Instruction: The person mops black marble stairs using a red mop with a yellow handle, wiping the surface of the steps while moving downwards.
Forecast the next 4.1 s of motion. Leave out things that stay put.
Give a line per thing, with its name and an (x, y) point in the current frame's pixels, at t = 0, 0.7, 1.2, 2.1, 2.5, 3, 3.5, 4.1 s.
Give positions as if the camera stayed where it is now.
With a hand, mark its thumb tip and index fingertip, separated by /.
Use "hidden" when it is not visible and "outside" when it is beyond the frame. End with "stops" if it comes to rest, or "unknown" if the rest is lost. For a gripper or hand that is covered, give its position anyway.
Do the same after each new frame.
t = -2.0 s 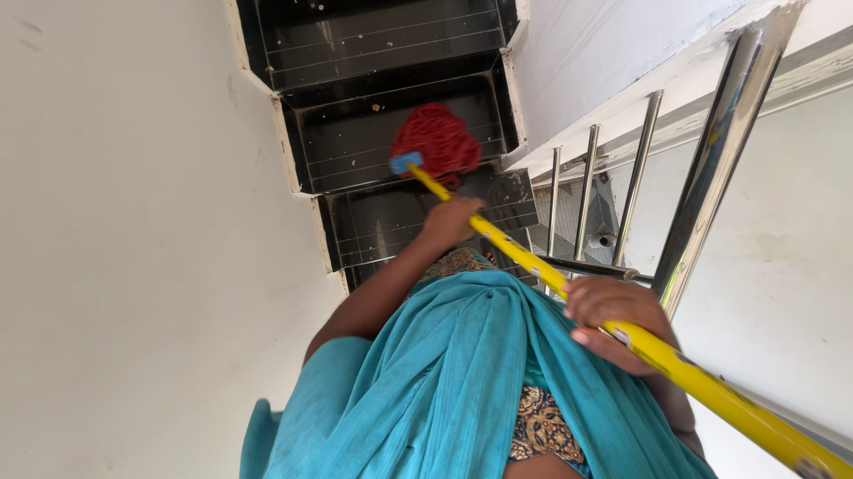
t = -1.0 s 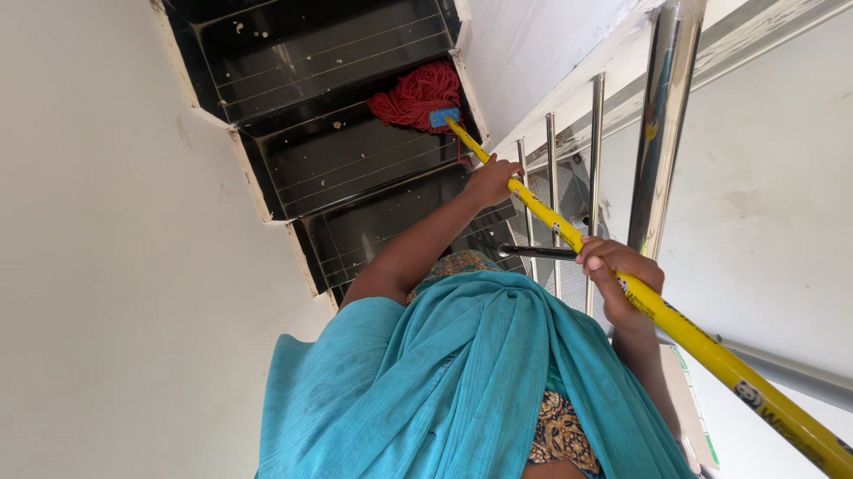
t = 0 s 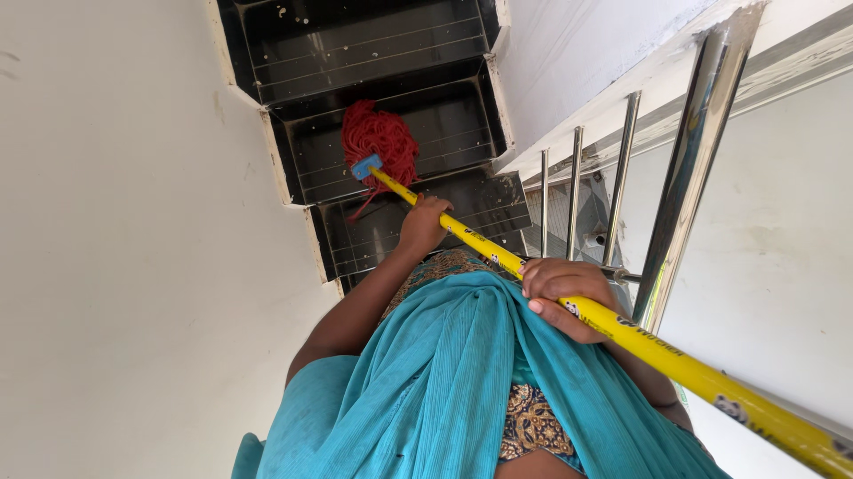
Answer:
red mop with yellow handle: (464, 234) (548, 218) (512, 245) (531, 213) (556, 257) (484, 257) (462, 215) (471, 235)
left hand: (446, 225)/(451, 211) (524, 201)/(534, 195) (492, 236)/(498, 226) (518, 193)/(523, 186) (535, 241)/(541, 235) (462, 245)/(470, 234) (447, 197)/(451, 183) (454, 222)/(457, 209)
right hand: (535, 307)/(546, 313) (604, 280)/(604, 291) (576, 328)/(590, 336) (546, 282)/(557, 294) (601, 337)/(617, 349) (547, 356)/(572, 356) (495, 309)/(512, 303) (529, 316)/(553, 320)

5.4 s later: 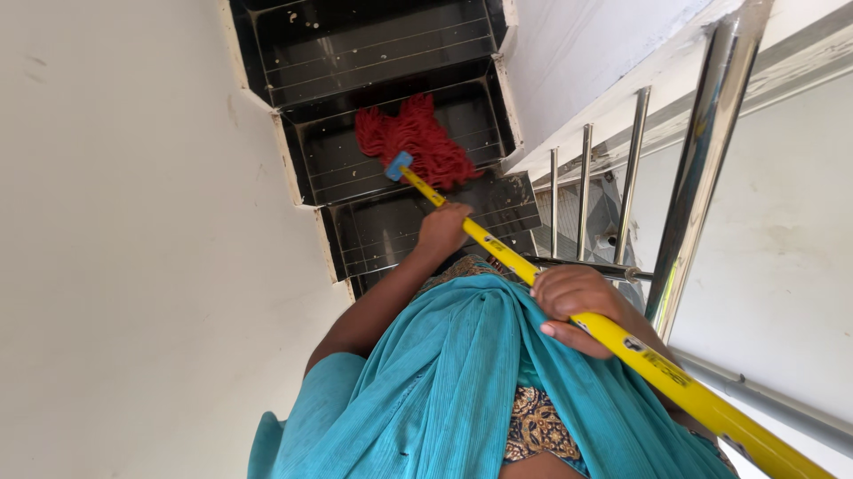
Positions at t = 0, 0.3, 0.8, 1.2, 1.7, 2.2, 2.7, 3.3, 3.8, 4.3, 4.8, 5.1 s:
red mop with yellow handle: (486, 239) (477, 242) (540, 203) (560, 245) (470, 235) (520, 210) (557, 243) (488, 218) (504, 214) (560, 249) (479, 215) (424, 211)
left hand: (467, 228)/(470, 216) (458, 228)/(459, 217) (519, 183)/(524, 176) (538, 225)/(542, 219) (449, 218)/(450, 207) (504, 188)/(508, 177) (533, 225)/(538, 216) (469, 196)/(470, 188) (484, 192)/(490, 183) (539, 229)/(545, 221) (463, 197)/(466, 185) (405, 195)/(405, 187)
right hand: (544, 328)/(570, 327) (544, 326)/(574, 325) (578, 266)/(589, 285) (602, 332)/(619, 343) (515, 327)/(548, 317) (541, 294)/(571, 305) (604, 332)/(622, 348) (524, 305)/(553, 305) (543, 290)/(564, 299) (609, 337)/(625, 354) (517, 295)/(538, 299) (464, 274)/(485, 271)

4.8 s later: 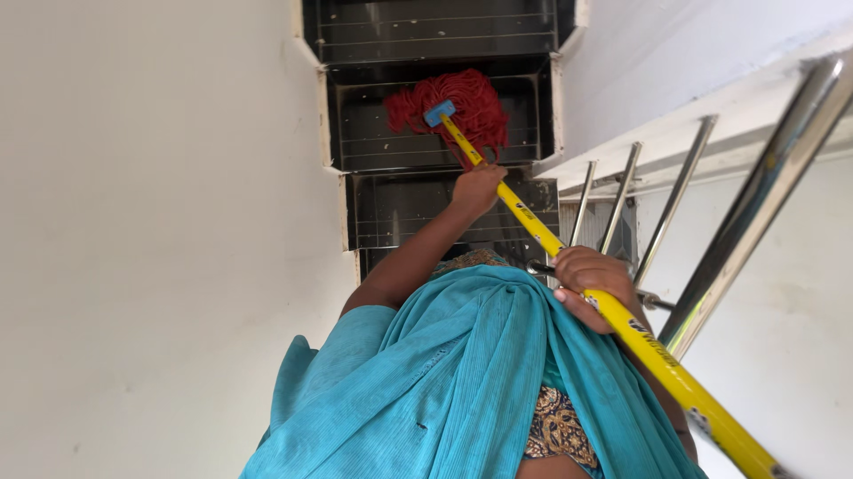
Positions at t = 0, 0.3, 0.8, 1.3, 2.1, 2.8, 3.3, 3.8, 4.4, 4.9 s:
red mop with yellow handle: (518, 208) (463, 194) (484, 212) (519, 188) (467, 193) (498, 190) (469, 182) (530, 201) (468, 183) (516, 212)
left hand: (498, 188)/(503, 177) (439, 176)/(441, 167) (460, 204)/(459, 198) (502, 171)/(508, 161) (443, 183)/(443, 172) (476, 177)/(480, 165) (442, 172)/(444, 162) (507, 195)/(510, 182) (440, 173)/(441, 163) (489, 212)/(489, 203)
right hand: (557, 292)/(577, 300) (502, 262)/(524, 263) (576, 272)/(594, 273) (552, 261)/(575, 264) (522, 257)/(550, 247) (539, 259)/(559, 261) (522, 243)/(544, 238) (615, 268)/(637, 273) (520, 238)/(540, 236) (618, 259)/(639, 266)

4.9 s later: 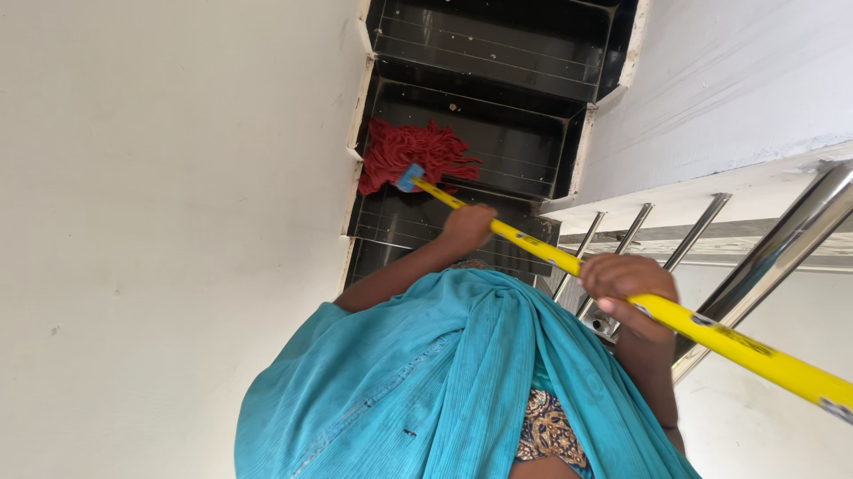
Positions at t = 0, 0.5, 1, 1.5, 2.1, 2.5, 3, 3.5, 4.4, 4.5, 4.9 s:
red mop with yellow handle: (514, 237) (502, 200) (481, 210) (535, 230) (473, 198) (515, 230) (500, 192) (480, 211) (473, 206) (477, 217) (527, 233)
left hand: (487, 231)/(489, 223) (479, 183)/(485, 174) (458, 197)/(461, 188) (514, 217)/(520, 209) (450, 186)/(452, 177) (489, 225)/(490, 218) (477, 176)/(480, 168) (458, 200)/(458, 193) (447, 195)/(450, 184) (452, 203)/(454, 193) (498, 220)/(501, 213)
right hand: (604, 305)/(620, 316) (537, 266)/(549, 275) (534, 274)/(553, 280) (593, 304)/(605, 320) (517, 264)/(536, 268) (600, 300)/(613, 317) (531, 257)/(549, 267) (528, 279)/(549, 283) (513, 273)/(533, 279) (526, 283)/(548, 288) (594, 310)/(607, 326)

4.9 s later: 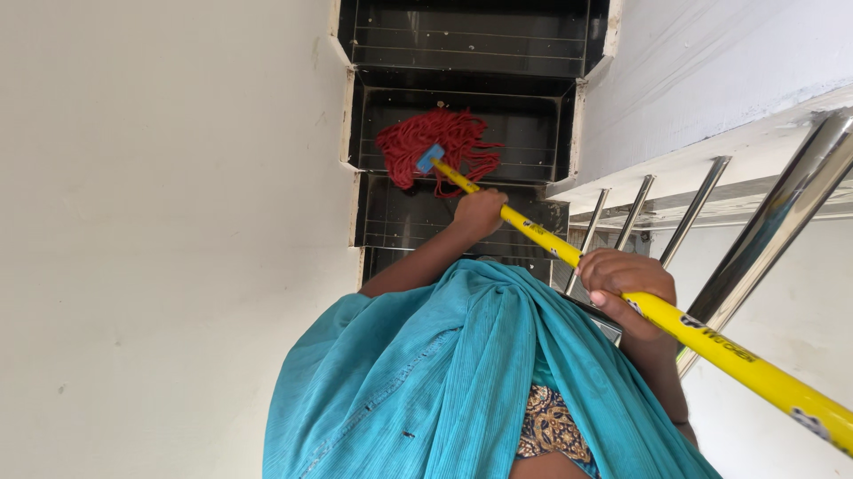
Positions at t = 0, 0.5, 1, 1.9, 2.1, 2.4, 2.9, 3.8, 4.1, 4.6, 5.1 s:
red mop with yellow handle: (525, 226) (464, 203) (507, 234) (477, 213) (501, 224) (518, 216) (480, 215) (514, 225) (493, 201) (521, 225) (478, 204)
left hand: (498, 215)/(500, 207) (441, 195)/(440, 184) (485, 227)/(482, 219) (453, 205)/(449, 196) (472, 218)/(471, 212) (497, 204)/(496, 193) (457, 206)/(455, 199) (484, 214)/(487, 207) (469, 190)/(472, 184) (490, 218)/(492, 211) (453, 193)/(454, 186)
right hand: (594, 298)/(612, 312) (503, 270)/(506, 260) (580, 308)/(579, 308) (517, 258)/(518, 256) (569, 265)/(560, 266) (551, 280)/(553, 272) (523, 259)/(524, 261) (576, 265)/(572, 269) (528, 242)/(528, 245) (587, 265)/(582, 262) (516, 241)/(518, 244)

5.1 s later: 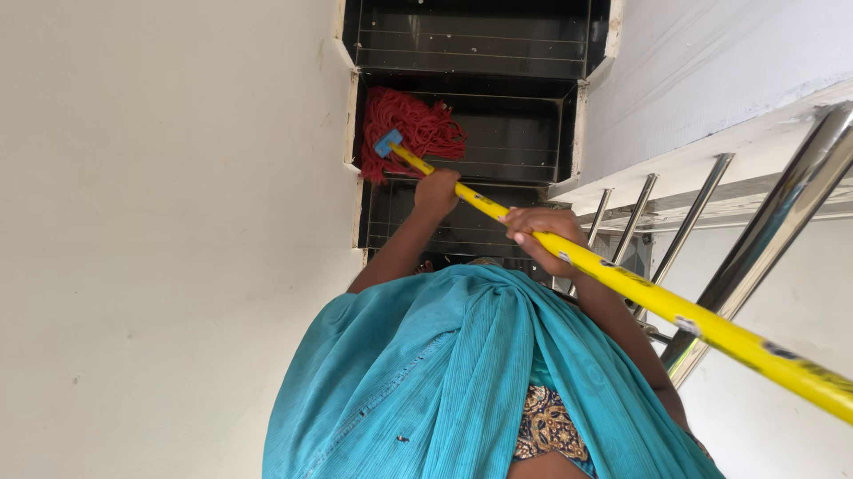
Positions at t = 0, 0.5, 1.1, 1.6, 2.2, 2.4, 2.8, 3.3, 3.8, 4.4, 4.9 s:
red mop with yellow handle: (477, 201) (504, 197) (524, 211) (494, 214) (477, 197) (503, 215) (498, 195) (517, 220) (482, 191) (495, 227) (512, 213)
left hand: (453, 190)/(455, 184) (484, 186)/(489, 174) (502, 200)/(505, 190) (469, 209)/(469, 201) (457, 188)/(457, 182) (481, 212)/(481, 203) (478, 186)/(480, 179) (494, 213)/(494, 206) (464, 178)/(468, 168) (470, 218)/(470, 211) (496, 196)/(500, 188)
right hand: (513, 237)/(515, 241) (527, 237)/(530, 243) (568, 252)/(567, 257) (544, 246)/(541, 248) (515, 232)/(518, 235) (556, 248)/(559, 243) (529, 230)/(529, 234) (572, 255)/(575, 254) (510, 232)/(511, 234) (542, 262)/(541, 266) (532, 267)/(538, 266)

